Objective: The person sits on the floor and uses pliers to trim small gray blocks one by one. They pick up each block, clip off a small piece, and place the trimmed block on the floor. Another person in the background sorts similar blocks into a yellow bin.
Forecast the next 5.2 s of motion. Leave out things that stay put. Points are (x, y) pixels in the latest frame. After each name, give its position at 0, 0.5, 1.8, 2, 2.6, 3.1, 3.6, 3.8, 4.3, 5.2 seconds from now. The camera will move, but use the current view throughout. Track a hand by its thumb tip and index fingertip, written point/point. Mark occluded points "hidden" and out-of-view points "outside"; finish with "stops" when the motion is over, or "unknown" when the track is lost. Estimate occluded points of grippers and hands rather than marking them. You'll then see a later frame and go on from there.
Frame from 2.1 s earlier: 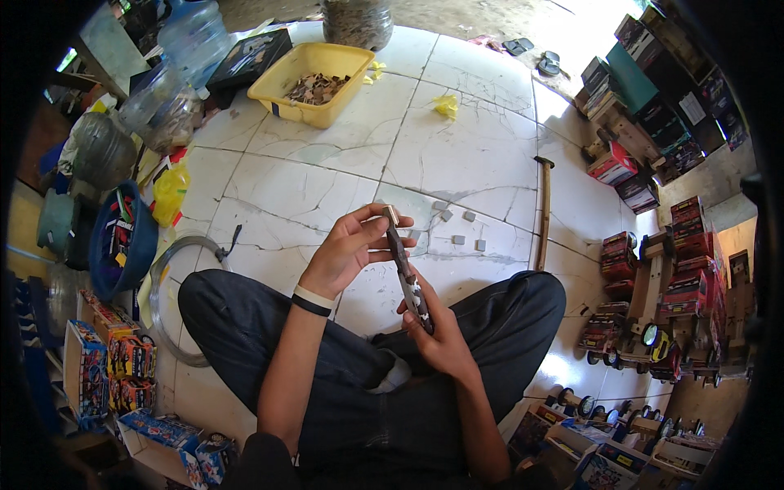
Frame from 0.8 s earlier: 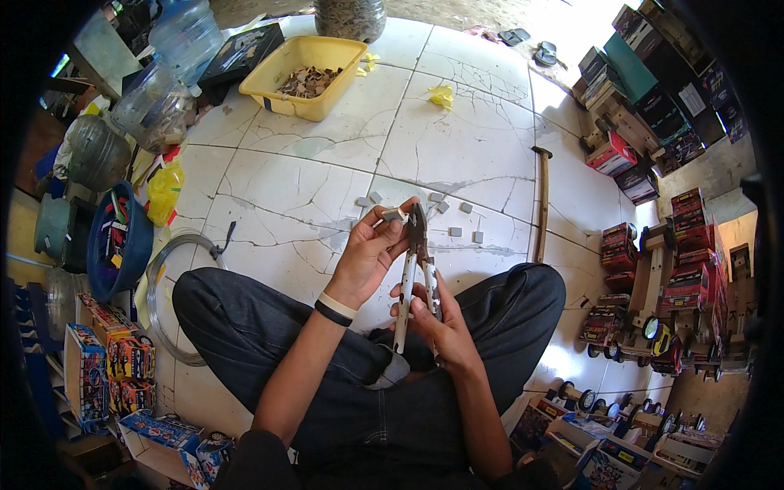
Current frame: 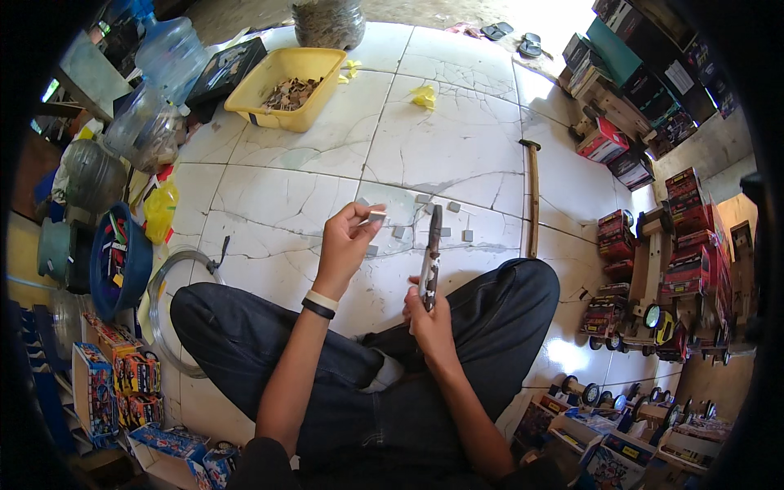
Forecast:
long metal pliers with worn white handles: (431, 258) (480, 258) (403, 264) (404, 265) (397, 268) (415, 263) (400, 267) (400, 268) (398, 269) (390, 281)
small gray block: (446, 232) hidden (368, 220) (367, 222) (364, 223) (351, 216) (352, 219) (351, 219) (353, 219) (343, 219)
left hand: (378, 223)/(377, 216) (442, 238)/(449, 215) (370, 221)/(368, 216) (369, 220)/(369, 219) (375, 222)/(379, 211) (351, 209)/(360, 206) (353, 212)/(364, 216) (350, 212)/(363, 217) (350, 212)/(362, 217) (362, 234)/(382, 230)
right hand: (408, 289)/(408, 286) (461, 273)/(466, 259) (396, 300)/(404, 269) (396, 299)/(405, 267) (403, 309)/(411, 256) (408, 297)/(422, 252) (398, 307)/(405, 258) (398, 307)/(405, 257) (398, 307)/(403, 257) (389, 323)/(380, 297)

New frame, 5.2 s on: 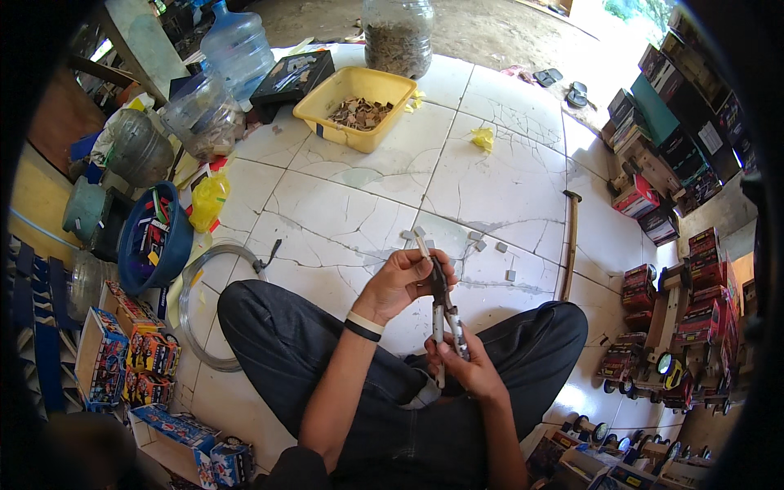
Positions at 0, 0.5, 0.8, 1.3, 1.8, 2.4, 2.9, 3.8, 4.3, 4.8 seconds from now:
long metal pliers with worn white handles: (443, 307) (443, 307) (439, 307) (458, 299) (460, 298) (454, 300) (487, 301) (464, 289) (454, 292) (456, 293)
small gray block: (423, 245) (437, 247) (420, 240) (438, 254) (440, 255) (441, 256) (440, 242) hidden hidden hidden
small gray block: (480, 245) (480, 245) (480, 245) (480, 245) (480, 245) (480, 245) (480, 245) (440, 239) (444, 249) (442, 248)
left hand: (429, 261)/(445, 260) (426, 260)/(444, 251) (421, 246)/(425, 245) (437, 261)/(436, 257) (437, 260)/(437, 257) (443, 262)/(440, 260) (443, 244)/(439, 241) (439, 245)/(437, 236) (439, 249)/(435, 241) (438, 249)/(437, 245)
right hand: (438, 346)/(431, 321) (434, 345)/(440, 304) (434, 343)/(434, 308) (452, 336)/(447, 301) (449, 347)/(461, 291) (426, 334)/(428, 350) (463, 319)/(463, 311) (443, 324)/(447, 304) (442, 324)/(446, 302) (442, 326)/(458, 292)

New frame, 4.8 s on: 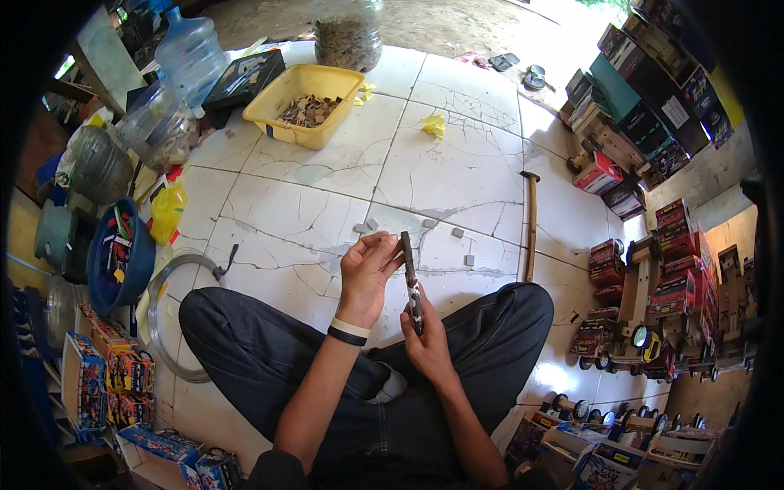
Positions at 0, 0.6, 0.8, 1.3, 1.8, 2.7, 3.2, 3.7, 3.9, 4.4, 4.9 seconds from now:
left hand: (389, 240)/(388, 236) (389, 240)/(389, 234) (399, 241)/(400, 229) (392, 239)/(394, 233) (373, 230)/(381, 231) (386, 247)/(406, 244) (389, 249)/(402, 245) stops
right hand: (402, 317)/(415, 281) (401, 319)/(410, 286) (402, 325)/(397, 292) (408, 318)/(424, 276) (405, 321)/(416, 279) (412, 333)/(397, 315) (404, 329)/(408, 287) (413, 319)/(411, 285) stops

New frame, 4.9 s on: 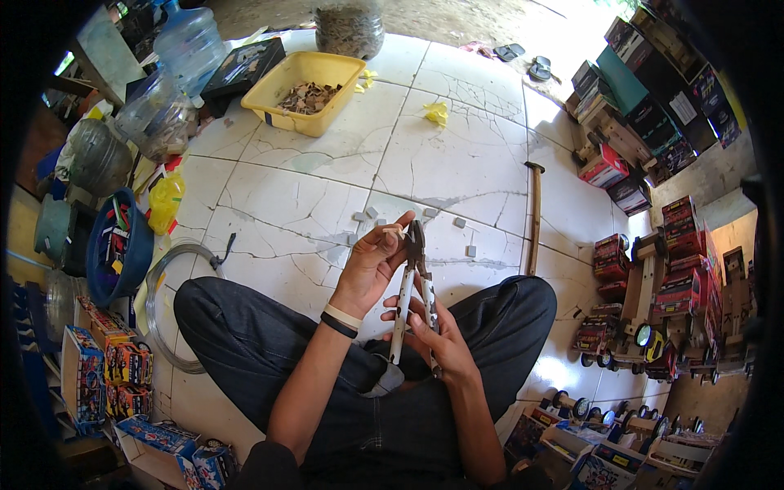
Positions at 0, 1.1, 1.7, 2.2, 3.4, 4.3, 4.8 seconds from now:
long metal pliers with worn white handles: (416, 273) (417, 273) (428, 272) (488, 277) (468, 265) (451, 267) (416, 269)
left hand: (390, 241)/(395, 234) (387, 239)/(393, 233) (403, 234)/(406, 230) (434, 221)/(434, 214) (404, 262)/(413, 256) (394, 259)/(398, 252) (376, 228)/(380, 214)
right hand: (412, 314)/(407, 276) (410, 315)/(404, 281) (400, 306)/(405, 312) (468, 290)/(475, 279) (450, 285)/(454, 268) (434, 288)/(440, 273) (403, 304)/(405, 281)

